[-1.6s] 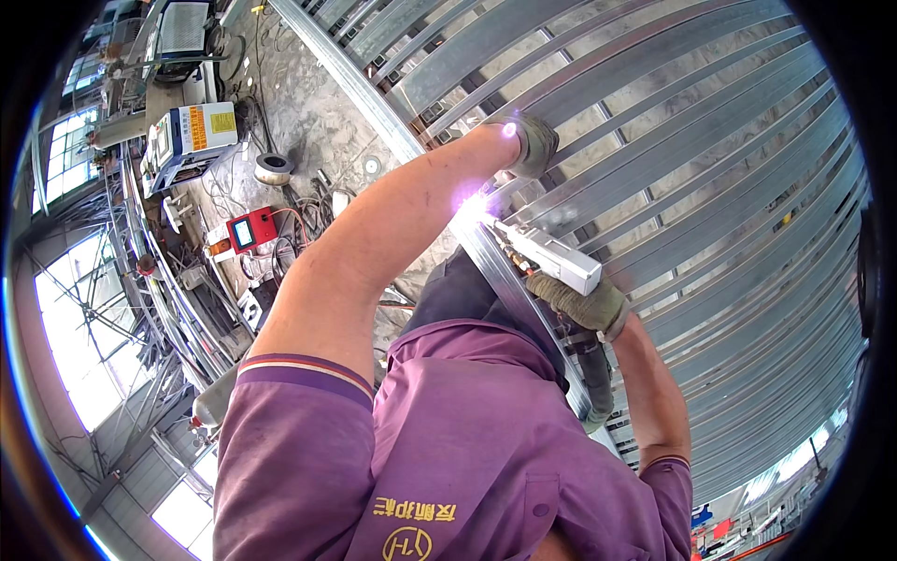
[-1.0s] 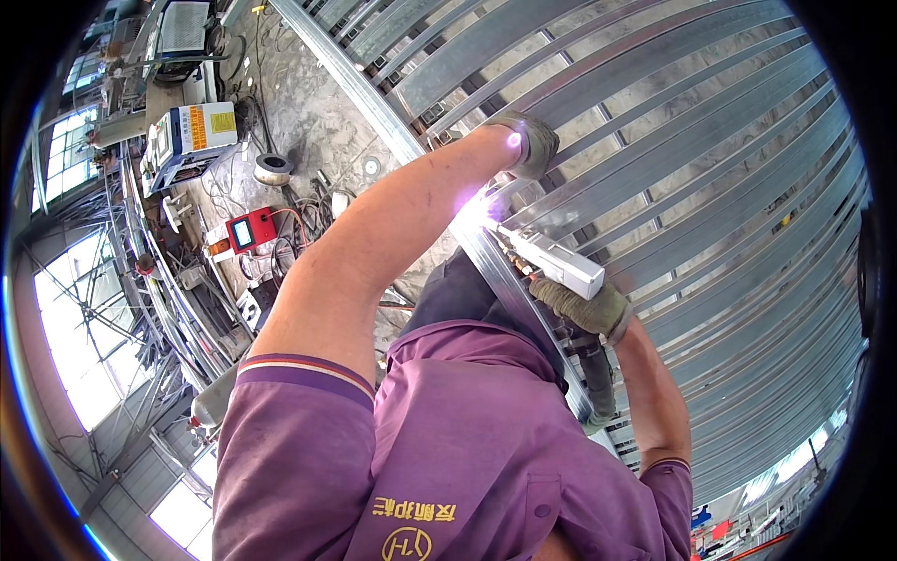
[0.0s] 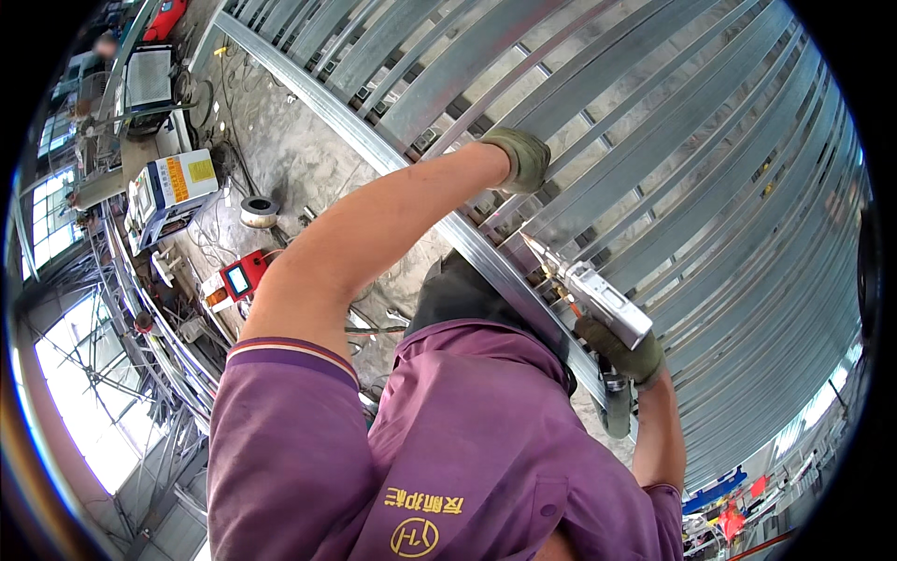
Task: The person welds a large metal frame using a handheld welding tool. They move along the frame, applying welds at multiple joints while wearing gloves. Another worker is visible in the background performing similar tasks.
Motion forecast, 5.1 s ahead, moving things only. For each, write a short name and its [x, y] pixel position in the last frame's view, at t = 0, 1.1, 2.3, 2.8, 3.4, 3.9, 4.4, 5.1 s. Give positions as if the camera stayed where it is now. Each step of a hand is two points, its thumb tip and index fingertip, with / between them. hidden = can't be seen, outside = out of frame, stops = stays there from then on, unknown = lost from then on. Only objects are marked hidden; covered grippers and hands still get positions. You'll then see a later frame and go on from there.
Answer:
silver handheld laser welding gun: [600, 299] [585, 254] [528, 215] [529, 219] [530, 217] [541, 216] [521, 224] [527, 225]
left hand: [525, 178]/[520, 170] [511, 136]/[489, 136] [513, 145]/[496, 138] [513, 142]/[498, 136] [511, 143]/[497, 138] [531, 145]/[521, 138] [513, 152]/[505, 147] [507, 149]/[496, 139]
right hand: [582, 332]/[583, 304] [574, 303]/[568, 277] [511, 253]/[509, 227] [512, 254]/[511, 230] [511, 253]/[507, 229] [525, 246]/[529, 223] [509, 255]/[515, 229] [509, 259]/[514, 236]

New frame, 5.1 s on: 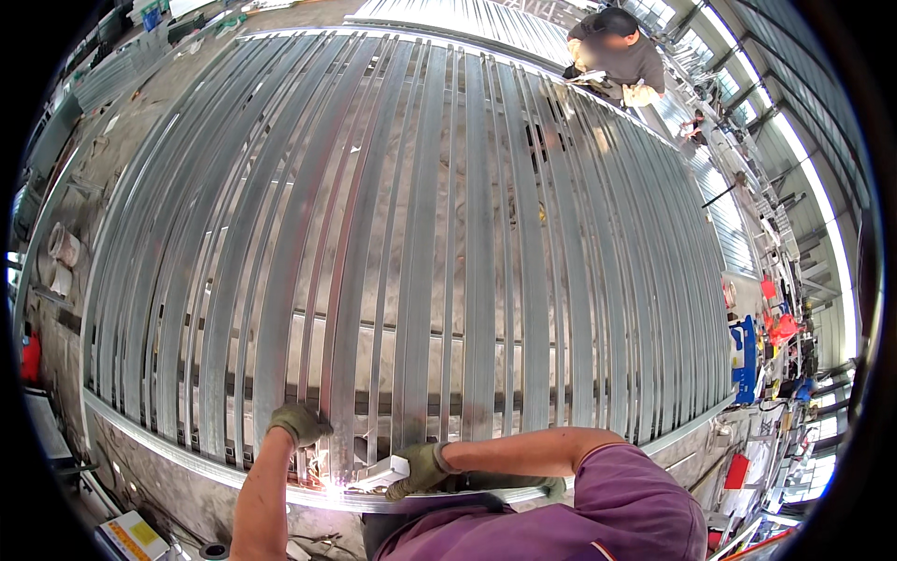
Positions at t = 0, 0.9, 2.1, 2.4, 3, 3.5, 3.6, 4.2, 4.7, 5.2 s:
silver handheld laser welding gun: [383, 474] [403, 461] [402, 461] [403, 461] [414, 464] [426, 453] [428, 447] [493, 428] [489, 434] [510, 432]
left hand: [332, 430]/[321, 426] [331, 422]/[322, 416] [324, 422]/[316, 417] [322, 422]/[316, 421] [315, 416]/[311, 413] [324, 406]/[312, 401] [319, 406]/[303, 401] [322, 440]/[310, 434] [351, 459]/[335, 439] [287, 461]/[268, 441]
right hand: [390, 504]/[384, 483] [414, 490]/[402, 476] [414, 490]/[399, 472] [414, 490]/[401, 474] [422, 492]/[415, 477] [429, 476]/[423, 458] [429, 473]/[424, 452] [479, 446]/[483, 432] [471, 446]/[481, 438] [490, 443]/[507, 437]

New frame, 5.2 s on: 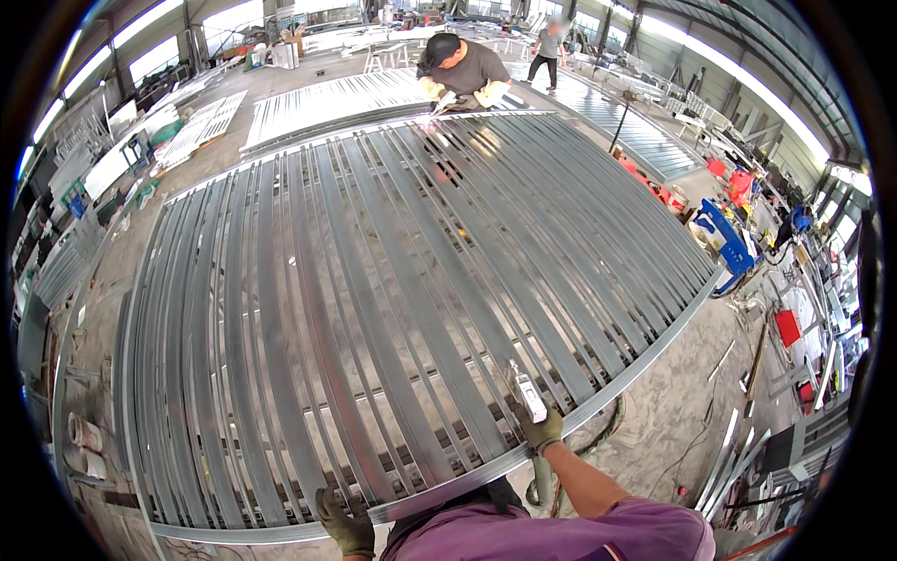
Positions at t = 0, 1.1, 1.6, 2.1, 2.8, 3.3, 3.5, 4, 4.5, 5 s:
silver handheld laser welding gun: [528, 396] [531, 396] [534, 396] [543, 399] [548, 412] [552, 415] [551, 413] [547, 406] [553, 410] [553, 401]
left hand: [354, 501]/[331, 488] outside [301, 489]/[275, 473] [332, 417]/[302, 400] [337, 421]/[307, 406] [339, 421]/[310, 406] [338, 421]/[308, 405] [340, 416]/[310, 403] [338, 417]/[308, 403] [339, 415]/[307, 396]
right hand: [517, 412]/[530, 402] [517, 409]/[532, 402] [519, 409]/[535, 403] [525, 414]/[540, 410] [532, 429]/[537, 427] [536, 427]/[539, 426] [534, 426]/[539, 422] [533, 423]/[538, 418] [537, 424]/[541, 421] [539, 421]/[544, 413]

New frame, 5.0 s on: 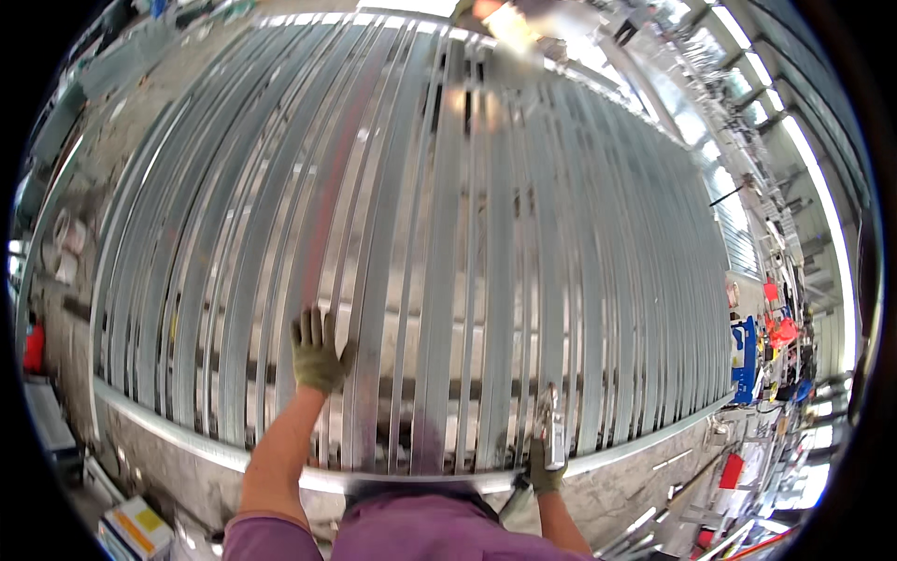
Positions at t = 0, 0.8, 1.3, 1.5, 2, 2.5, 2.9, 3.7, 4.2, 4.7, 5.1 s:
silver handheld laser welding gun: [554, 435] [481, 423] [413, 445] [403, 450] [491, 434] [478, 458] [376, 431] [372, 439] [376, 446] stops
left hand: [353, 345]/[329, 310] [360, 370]/[339, 306] [363, 370]/[343, 307] [362, 372]/[342, 308] [356, 383]/[331, 320] [354, 382]/[329, 320] [357, 382]/[331, 321] [358, 372]/[339, 312] [357, 372]/[337, 311] unknown
right hand: [532, 445]/[539, 439] [490, 450]/[480, 437] [424, 472]/[414, 457] [415, 478]/[407, 465] [481, 460]/[472, 439] [479, 490]/[473, 472] [389, 461]/[386, 442] [382, 468]/[367, 455] [386, 474]/[372, 460] stops

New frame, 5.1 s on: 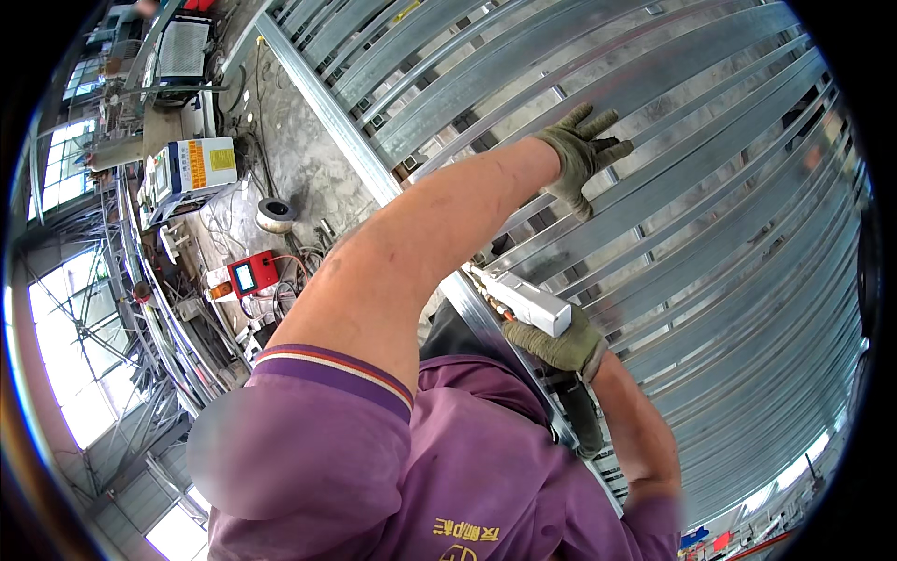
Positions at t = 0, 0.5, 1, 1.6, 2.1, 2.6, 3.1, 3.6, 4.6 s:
silver handheld laser welding gun: [527, 300] [531, 302] [533, 304] [541, 339] [508, 341] [547, 356] [541, 277] [510, 248] [501, 249]
left hand: [586, 215]/[626, 146] [586, 215]/[626, 145] [585, 214]/[625, 144] [584, 217]/[622, 144] [584, 213]/[618, 140] [527, 150]/[512, 130] [531, 162]/[522, 137] [525, 162]/[512, 145] [527, 162]/[516, 144]
right hand: [506, 335]/[512, 309] [510, 337]/[513, 312] [512, 339]/[513, 315] [513, 366]/[521, 346] [486, 364]/[503, 346] [513, 378]/[528, 354] [514, 319]/[525, 286] [490, 282]/[493, 253] [478, 282]/[487, 258]

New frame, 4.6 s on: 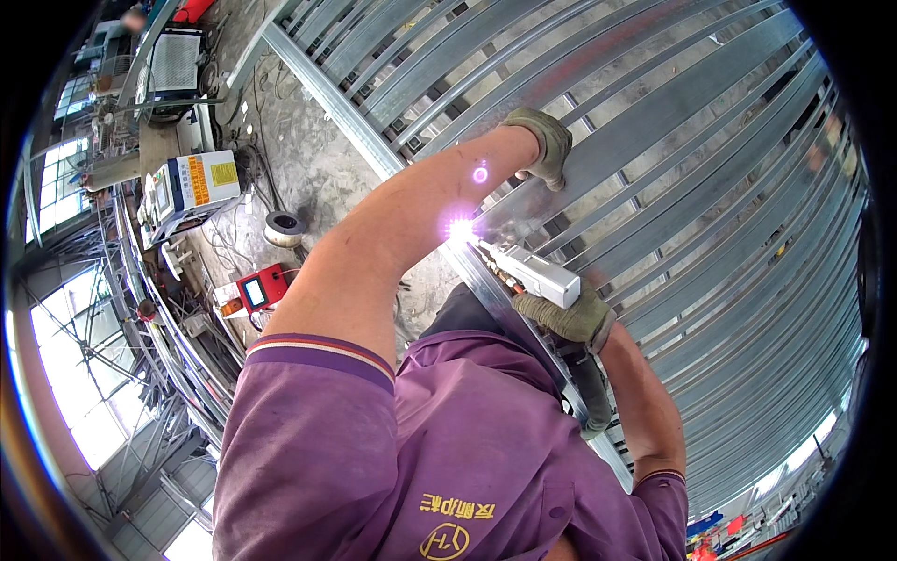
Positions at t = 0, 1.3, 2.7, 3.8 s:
silver handheld laser welding gun: [534, 273] [540, 279] [547, 286] [550, 293]
right hand: [516, 307]/[520, 281] [521, 315]/[522, 287] [528, 322]/[532, 294] [533, 330]/[537, 302]

